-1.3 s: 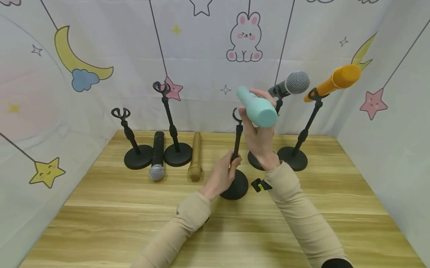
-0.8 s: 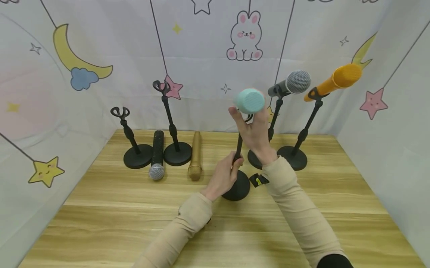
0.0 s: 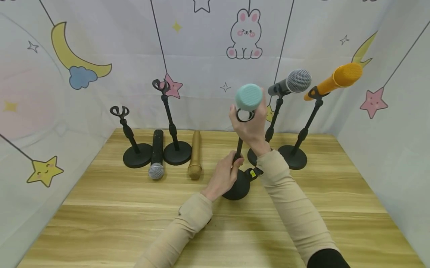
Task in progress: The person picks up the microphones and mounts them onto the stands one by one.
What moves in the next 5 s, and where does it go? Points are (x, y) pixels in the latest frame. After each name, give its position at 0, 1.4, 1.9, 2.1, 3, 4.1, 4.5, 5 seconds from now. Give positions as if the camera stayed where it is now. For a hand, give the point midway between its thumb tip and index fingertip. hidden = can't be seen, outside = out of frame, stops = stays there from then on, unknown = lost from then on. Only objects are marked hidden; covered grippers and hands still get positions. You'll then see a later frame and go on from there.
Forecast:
mint green microphone: (249, 98) (248, 107) stops
left hand: (239, 160) (240, 160) (239, 160) (239, 160) (240, 159) (236, 171) stops
right hand: (233, 98) (235, 103) (234, 104) (233, 105) (238, 114) (223, 152) (224, 154) (222, 157)

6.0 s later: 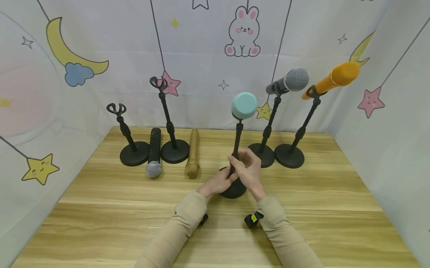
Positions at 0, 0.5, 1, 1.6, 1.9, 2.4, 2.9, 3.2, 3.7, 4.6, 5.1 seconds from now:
mint green microphone: (244, 106) (244, 106) (244, 106) (239, 135) stops
black microphone stand: (235, 154) (235, 154) (235, 154) (233, 167) stops

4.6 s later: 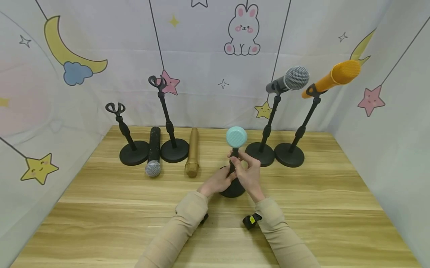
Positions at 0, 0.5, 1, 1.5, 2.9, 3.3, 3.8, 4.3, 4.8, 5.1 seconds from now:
mint green microphone: (236, 136) (236, 136) (236, 135) (237, 123) (236, 106) stops
black microphone stand: (232, 167) (232, 167) (233, 166) (233, 155) (231, 140) stops
left hand: (235, 168) (235, 167) (232, 166) (232, 183) (229, 189) (228, 187) (212, 179) (172, 153) (160, 139) (160, 139)
right hand: (226, 155) (226, 154) (226, 156) (226, 146) (225, 130) (230, 128) (213, 152) (188, 159) (178, 154) (181, 154)

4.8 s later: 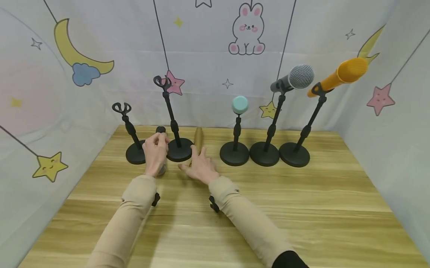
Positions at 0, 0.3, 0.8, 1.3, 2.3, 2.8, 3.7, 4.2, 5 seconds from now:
gold microphone: (198, 147) (198, 147) (198, 147) (199, 150) (216, 157) (229, 160) (247, 157) (244, 153) (227, 118)
black microphone stand: (173, 123) (173, 123) (173, 123) (173, 123) (173, 123) (174, 125) (182, 139) (190, 146) (199, 152)
left hand: (164, 138) (165, 138) (165, 134) (165, 131) (171, 125) (172, 124) (184, 137) (193, 146) (201, 155)
right hand: (183, 154) (185, 153) (190, 154) (198, 154) (223, 159) (237, 158) (254, 154) (248, 151) (227, 116)

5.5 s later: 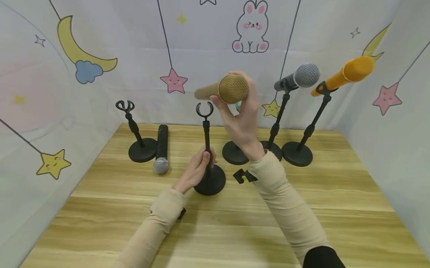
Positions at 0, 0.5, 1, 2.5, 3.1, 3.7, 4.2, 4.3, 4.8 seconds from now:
gold microphone: (224, 90) (207, 93) (205, 100) (149, 109) (149, 109) (149, 109) (151, 113) (151, 112) (151, 116)
left hand: (209, 154) (210, 156) (210, 155) (202, 142) (170, 133) (160, 125) (160, 125) (159, 126) (159, 130)
right hand: (218, 86) (198, 90) (192, 96) (195, 104) (194, 111) (192, 148) (196, 163) stops

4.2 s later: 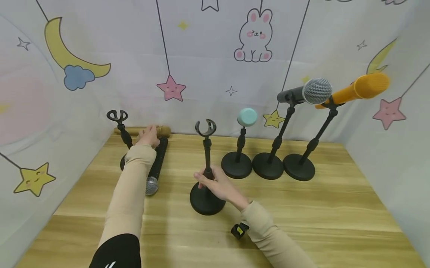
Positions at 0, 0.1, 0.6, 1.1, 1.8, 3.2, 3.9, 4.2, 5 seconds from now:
gold microphone: (145, 132) (146, 131) (145, 135) (144, 135) (156, 114) (206, 97) (207, 96) (209, 102) (206, 120)
left hand: (155, 133) (154, 134) (154, 138) (152, 135) (162, 111) (207, 98) (209, 116) (209, 117) (202, 123)
right hand: (193, 177) (193, 178) (194, 179) (194, 178) (194, 176) (193, 117) (191, 115) unknown

